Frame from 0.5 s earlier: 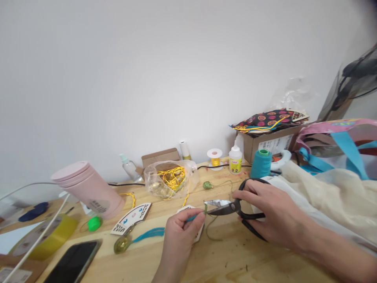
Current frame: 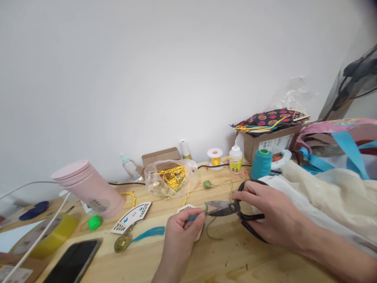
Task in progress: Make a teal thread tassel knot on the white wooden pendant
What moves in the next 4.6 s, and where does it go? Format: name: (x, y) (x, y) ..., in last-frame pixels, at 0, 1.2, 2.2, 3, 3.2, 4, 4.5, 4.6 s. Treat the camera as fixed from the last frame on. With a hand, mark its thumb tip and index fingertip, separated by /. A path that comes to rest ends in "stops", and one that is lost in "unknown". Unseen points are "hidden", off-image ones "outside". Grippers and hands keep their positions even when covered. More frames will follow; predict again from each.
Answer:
black-handled scissors: (236, 208) (251, 200) (247, 215) (245, 210) (246, 209) (257, 205) (248, 209) (250, 209)
teal tassel with green knotted top: (199, 214) (198, 213) (194, 207) (197, 208) (205, 217) (236, 224) (206, 202) (204, 202)
left hand: (207, 214)/(204, 213) (203, 211)/(203, 213) (195, 207)/(192, 220) (197, 209)/(198, 216) (207, 214)/(207, 217) (236, 220)/(230, 229) (206, 201)/(202, 215) (204, 201)/(202, 213)
right hand: (247, 213)/(233, 199) (259, 201)/(247, 193) (234, 224)/(241, 220) (238, 215)/(229, 207) (239, 216)/(230, 207) (239, 218)/(238, 203) (240, 218)/(236, 201) (241, 215)/(238, 203)

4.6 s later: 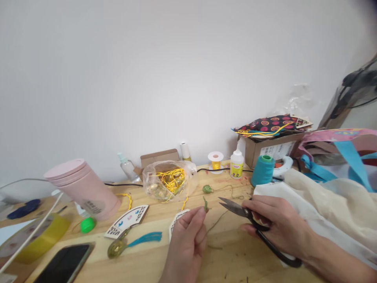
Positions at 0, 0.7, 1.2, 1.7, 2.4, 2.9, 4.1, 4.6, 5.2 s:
black-handled scissors: (252, 218) (250, 217) (248, 223) (245, 221) stops
right hand: (242, 224)/(239, 211) (238, 226)/(237, 218) (243, 231)/(236, 217) (241, 225)/(237, 218) (239, 224)/(239, 217) (241, 223)/(239, 216) (242, 224)/(240, 223) stops

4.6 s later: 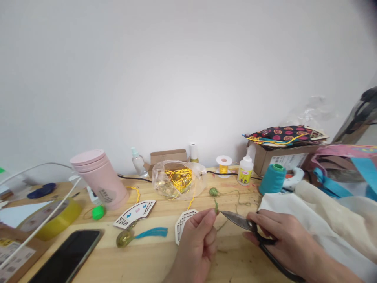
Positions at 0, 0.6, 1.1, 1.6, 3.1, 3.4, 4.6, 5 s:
black-handled scissors: (254, 228) (254, 227) (255, 226) (255, 227) (274, 208) (280, 209) (295, 213) (295, 213)
teal tassel with green knotted top: (215, 210) (214, 209) (215, 210) (215, 210) (214, 207) (207, 210) (222, 221) (222, 223)
left hand: (215, 210)/(212, 222) (214, 210)/(212, 222) (215, 210)/(214, 219) (215, 210)/(213, 219) (215, 208)/(213, 219) (214, 206)/(213, 218) (230, 220)/(228, 219) (229, 224)/(229, 220)
right hand: (252, 229)/(248, 225) (252, 231)/(249, 226) (252, 230)/(247, 220) (249, 229)/(248, 223) (284, 210)/(267, 200) (282, 201)/(275, 203) (237, 223)/(234, 225) (238, 224)/(236, 227)

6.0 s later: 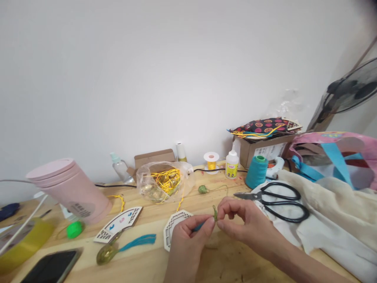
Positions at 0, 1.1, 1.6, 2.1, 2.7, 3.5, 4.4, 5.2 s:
left hand: (218, 218)/(216, 218) (216, 218)/(215, 219) (208, 218)/(202, 232) (211, 219)/(207, 231) (212, 219)/(209, 228) (212, 218)/(212, 224) (214, 218)/(214, 224) (211, 221)/(209, 224)
right hand: (220, 221)/(221, 225) (225, 221)/(224, 226) (222, 218)/(218, 218) (218, 220)/(217, 225) (220, 219)/(217, 224) (221, 220)/(219, 225) (219, 220)/(220, 224) (218, 222)/(218, 227)

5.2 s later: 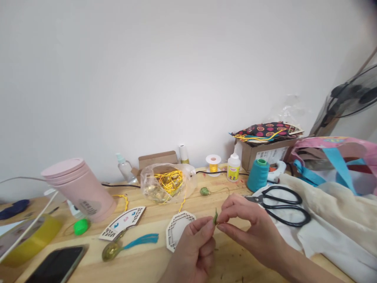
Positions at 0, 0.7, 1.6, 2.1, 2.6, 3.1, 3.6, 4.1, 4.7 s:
teal tassel with green knotted top: (214, 219) (213, 221) (215, 220) (218, 222) (214, 220) (215, 221) (219, 231) (218, 224) (217, 226)
left hand: (213, 221)/(211, 224) (213, 220)/(212, 224) (214, 220)/(211, 226) (215, 222)/(213, 228) (214, 219)/(213, 228) (214, 219)/(212, 226) (223, 227)/(217, 235) (216, 223)/(213, 230) (218, 223)/(216, 230)
right hand: (220, 222)/(220, 227) (223, 220)/(220, 227) (225, 222)/(221, 229) (226, 226)/(223, 231) (221, 214)/(226, 228) (220, 219)/(224, 229) (223, 219)/(222, 228) (234, 232)/(230, 241) (225, 219)/(220, 224)

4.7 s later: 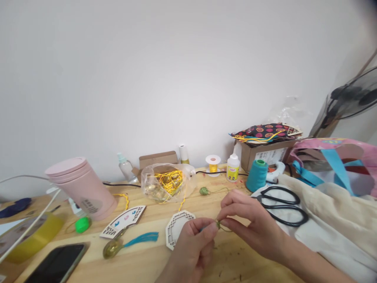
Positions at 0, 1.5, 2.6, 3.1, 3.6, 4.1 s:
black-handled scissors: (274, 205) hidden (261, 237) stops

